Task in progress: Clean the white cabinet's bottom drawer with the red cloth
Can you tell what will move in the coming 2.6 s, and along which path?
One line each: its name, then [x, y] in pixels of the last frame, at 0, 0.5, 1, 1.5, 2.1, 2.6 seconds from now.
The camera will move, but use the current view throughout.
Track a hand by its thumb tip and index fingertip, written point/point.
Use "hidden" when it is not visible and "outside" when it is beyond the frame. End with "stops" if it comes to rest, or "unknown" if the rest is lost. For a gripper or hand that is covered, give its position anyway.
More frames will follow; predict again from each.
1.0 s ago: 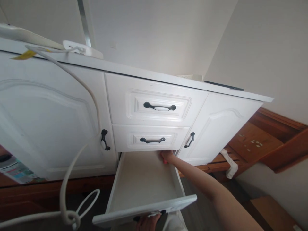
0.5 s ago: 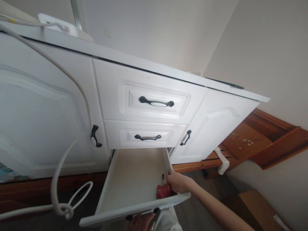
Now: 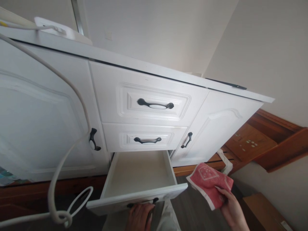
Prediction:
red cloth with white trim: [210, 184] [199, 185] [194, 182] [169, 177] [145, 172] [175, 153]
white drawer with black handle: hidden [141, 171] [141, 161] stops
right hand: [216, 187]/[216, 186] [205, 182]/[203, 182] [198, 179]/[197, 179] unknown

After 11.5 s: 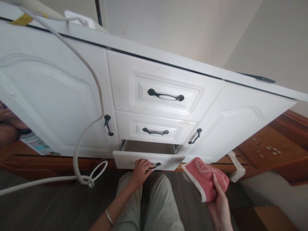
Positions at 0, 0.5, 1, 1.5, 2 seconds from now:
red cloth with white trim: [205, 178] [198, 176] [161, 149] [126, 155] [166, 158]
white drawer with black handle: [148, 162] [149, 152] stops
left hand: [153, 169]/[155, 168] [153, 154]/[154, 155] [133, 187]/[132, 178] [133, 189]/[132, 179] [136, 186]/[135, 176]
right hand: [212, 176]/[209, 172] [199, 169]/[199, 169] [154, 151]/[155, 145] [123, 161]/[124, 157] [164, 164]/[163, 160]

